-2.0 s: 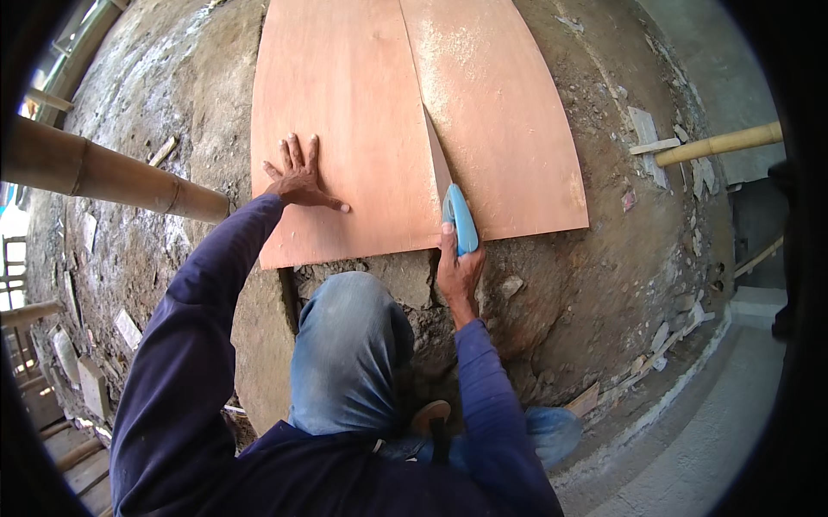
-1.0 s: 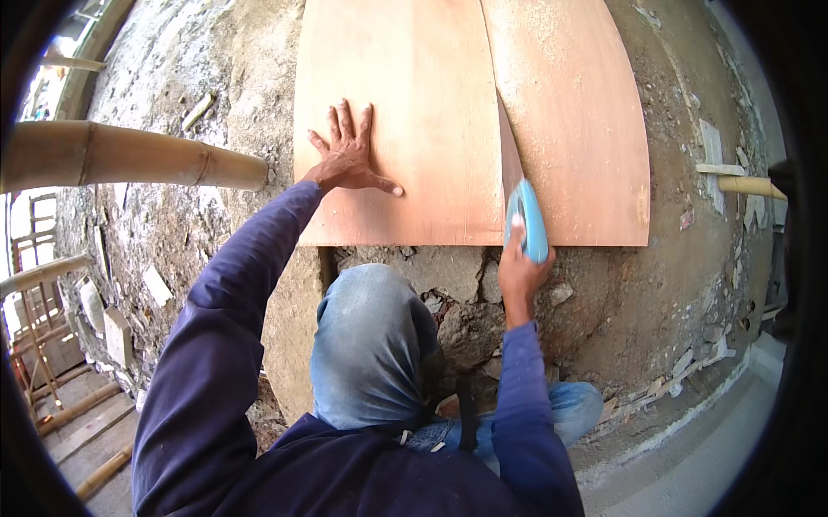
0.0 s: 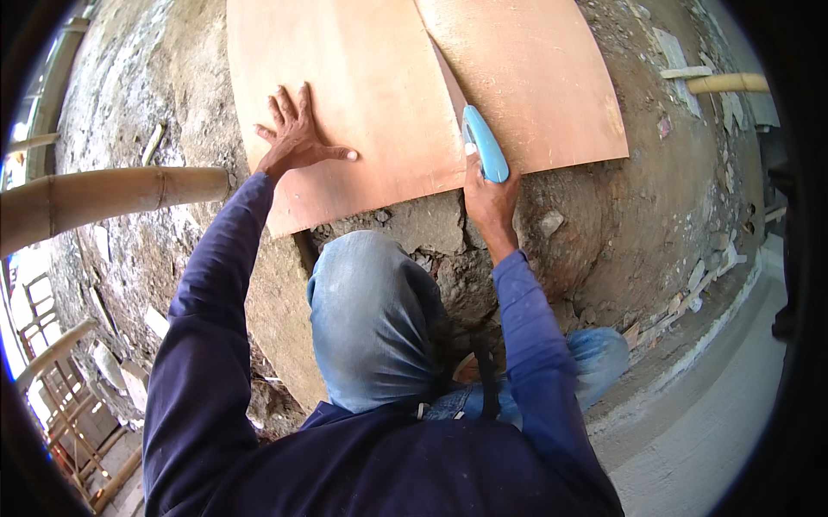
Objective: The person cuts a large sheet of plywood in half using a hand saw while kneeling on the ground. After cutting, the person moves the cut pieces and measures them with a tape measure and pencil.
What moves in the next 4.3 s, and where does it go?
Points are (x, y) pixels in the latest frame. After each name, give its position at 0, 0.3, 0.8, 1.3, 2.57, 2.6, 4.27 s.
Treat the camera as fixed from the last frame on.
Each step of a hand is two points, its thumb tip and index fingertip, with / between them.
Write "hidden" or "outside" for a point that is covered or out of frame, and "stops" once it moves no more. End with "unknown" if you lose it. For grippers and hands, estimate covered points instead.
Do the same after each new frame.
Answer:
hand saw with blue handle: (467, 114) (495, 205) (491, 199) (485, 193) (496, 238) (498, 243) (488, 215)
right hand: (471, 158)/(481, 167) (508, 276)/(509, 269) (501, 260)/(503, 252) (492, 248)/(499, 232) (501, 274)/(504, 261) (509, 297)/(514, 279) (494, 284)/(500, 270)

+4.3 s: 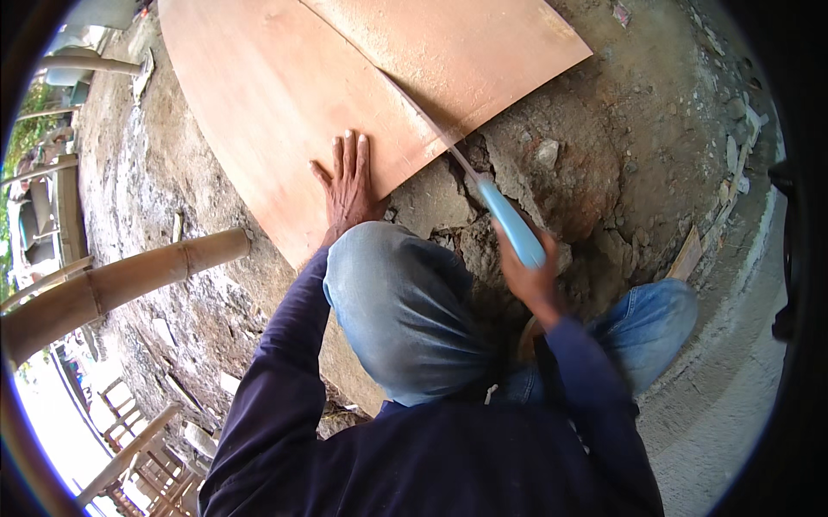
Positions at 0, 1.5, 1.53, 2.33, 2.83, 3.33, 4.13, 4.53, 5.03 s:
hand saw with blue handle: (468, 169) (493, 206) (493, 204) (457, 154) (468, 170) (475, 176) (446, 139) (479, 185) (452, 149)
right hand: (504, 233)/(506, 218) (508, 240)/(512, 222) (520, 260)/(522, 233) (487, 209)/(494, 200) (500, 241)/(503, 206) (504, 241)/(508, 228) (468, 185)/(477, 187) (514, 254)/(515, 218) (460, 203)/(469, 167)

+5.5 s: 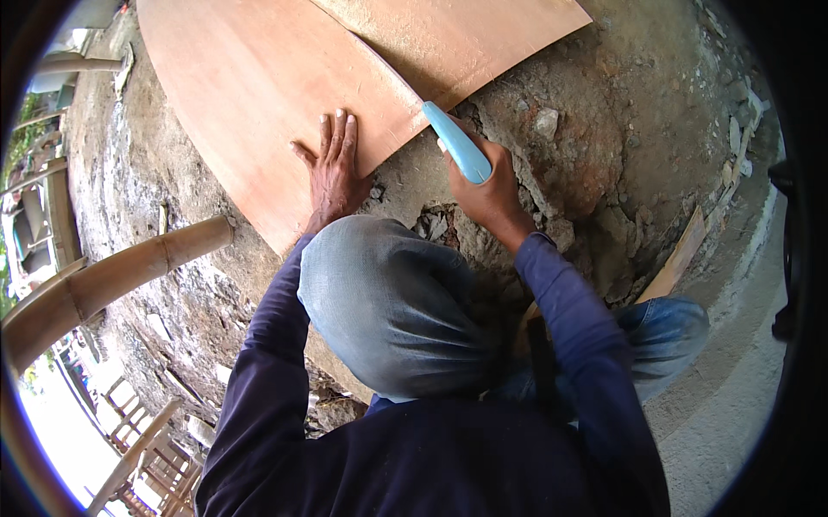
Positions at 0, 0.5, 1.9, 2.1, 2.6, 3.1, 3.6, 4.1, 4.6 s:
hand saw with blue handle: (422, 105) (421, 102) (445, 122) (473, 155) (475, 158) (475, 160) (469, 152) (475, 160) (483, 170)
left hand: (360, 176)/(350, 115) (364, 176)/(352, 115) (362, 177)/(352, 119) (372, 182)/(355, 124) (378, 181)/(358, 120) (379, 182)/(359, 124) (372, 182)/(357, 122) (371, 180)/(354, 118) (362, 177)/(352, 116)
right hand: (451, 156)/(445, 124) (444, 145)/(447, 133) (477, 182)/(477, 159) (511, 230)/(520, 210) (516, 234)/(523, 227) (502, 210)/(508, 217) (505, 220)/(513, 212) (511, 228)/(511, 195) (525, 247)/(527, 215)

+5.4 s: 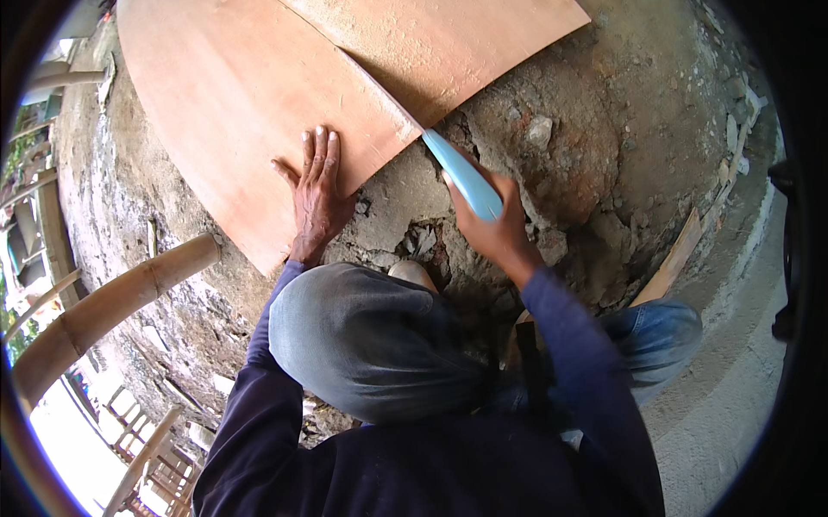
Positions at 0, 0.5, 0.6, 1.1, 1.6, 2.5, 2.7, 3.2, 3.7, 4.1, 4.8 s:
hand saw with blue handle: (423, 132) (429, 141) (431, 135) (476, 196) (466, 178) (440, 140) (508, 237) (506, 227) (502, 235) (502, 213) (493, 205)
long plywood half-sheet: (235, 80) (235, 80) (235, 80) (235, 80) (238, 85) (236, 82) (245, 93) (237, 66) (184, 34) (218, 63) (235, 82)
left hand: (346, 192)/(333, 132) (345, 195)/(332, 136) (350, 190)/(332, 132) (362, 156)/(378, 156) (367, 148)/(371, 144) (366, 146)/(370, 141) (363, 148)/(370, 142) (371, 157)/(366, 146) (376, 152)/(373, 143) (378, 148)/(373, 140) (371, 146)/(371, 142)
right hand: (456, 195)/(454, 153) (462, 207)/(459, 163) (461, 192)/(460, 153) (517, 278)/(521, 238) (501, 245)/(500, 208) (477, 201)/(481, 175) (542, 315)/(548, 281) (541, 316)/(547, 275) (539, 318)/(542, 296) (539, 296)/(540, 270) (533, 280)/(537, 248)

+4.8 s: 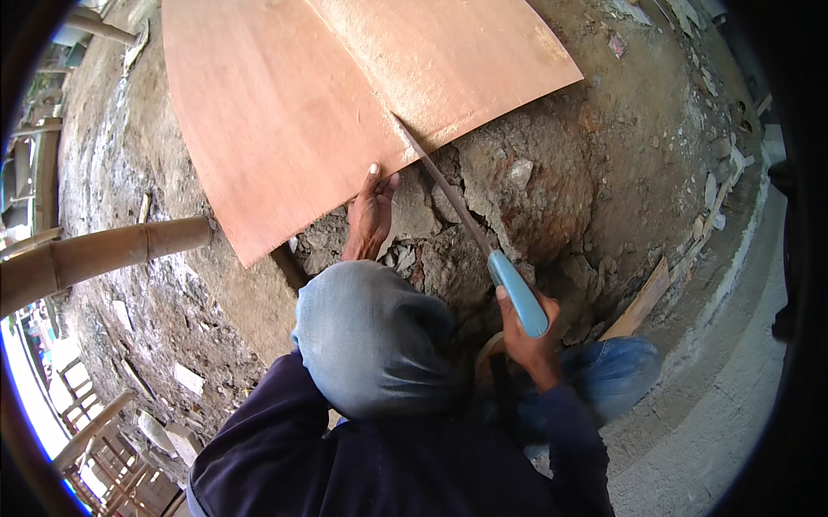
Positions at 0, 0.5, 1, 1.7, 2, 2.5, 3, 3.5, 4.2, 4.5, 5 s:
hand saw with blue handle: (472, 226) (471, 217) (468, 228) (450, 203) (467, 217) (448, 182) (464, 210) (451, 171) (489, 243) (499, 259) outside
long plywood half-sheet: (265, 80) (265, 78) (269, 85) (263, 83) (267, 92) (265, 83) (262, 78) (261, 73) (264, 84) (256, 70) (222, 21)
left hand: (371, 165)/(371, 162) (367, 164)/(369, 159) (366, 167)/(369, 163) (365, 162)/(367, 159) (364, 166)/(365, 159) (359, 163)/(360, 157) (355, 155)/(358, 151) (350, 158)/(354, 151) (355, 163)/(359, 158) (356, 163)/(360, 157) (365, 167)/(361, 158)
right hand: (501, 296)/(507, 269) (485, 270)/(489, 256) (497, 305)/(504, 274) (477, 274)/(484, 244) (492, 286)/(498, 254) (476, 274)/(480, 245) (479, 278)/(493, 237) (482, 253)/(489, 232) (533, 357)/(542, 329) (536, 373)/(550, 347) (494, 290)/(501, 285)

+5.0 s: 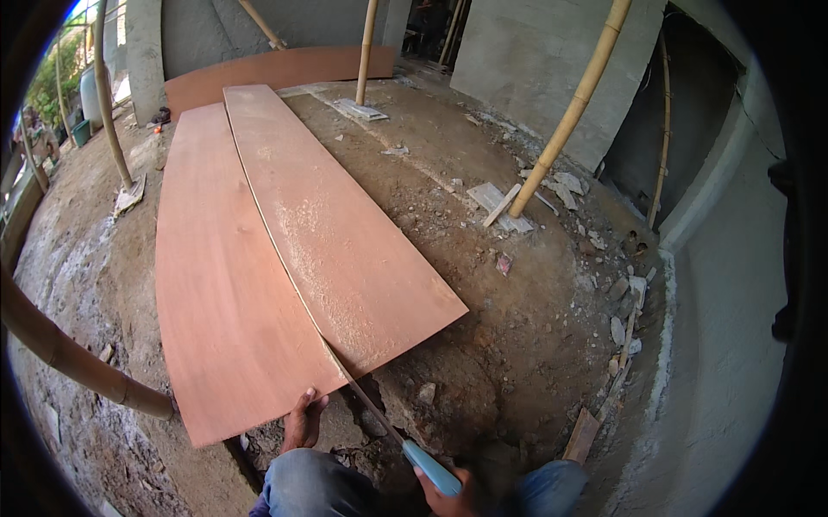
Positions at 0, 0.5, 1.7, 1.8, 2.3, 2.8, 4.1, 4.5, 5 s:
hand saw with blue handle: (384, 421) (376, 402) (375, 303) (373, 307) (372, 299) stops
long plywood half-sheet: (213, 239) (207, 246) (206, 231) (206, 231) (201, 230) (191, 214) outside hidden hidden
left hand: (308, 392)/(304, 385) (301, 390)/(303, 381) (270, 452)/(274, 445) (257, 450)/(268, 445) (213, 419)/(225, 411) (117, 389)/(129, 365) unknown
right hand: (415, 469)/(421, 466) (419, 462)/(429, 471) (390, 359)/(381, 328) (389, 373)/(380, 343) (357, 382)/(359, 361) (309, 290)/(321, 258) unknown

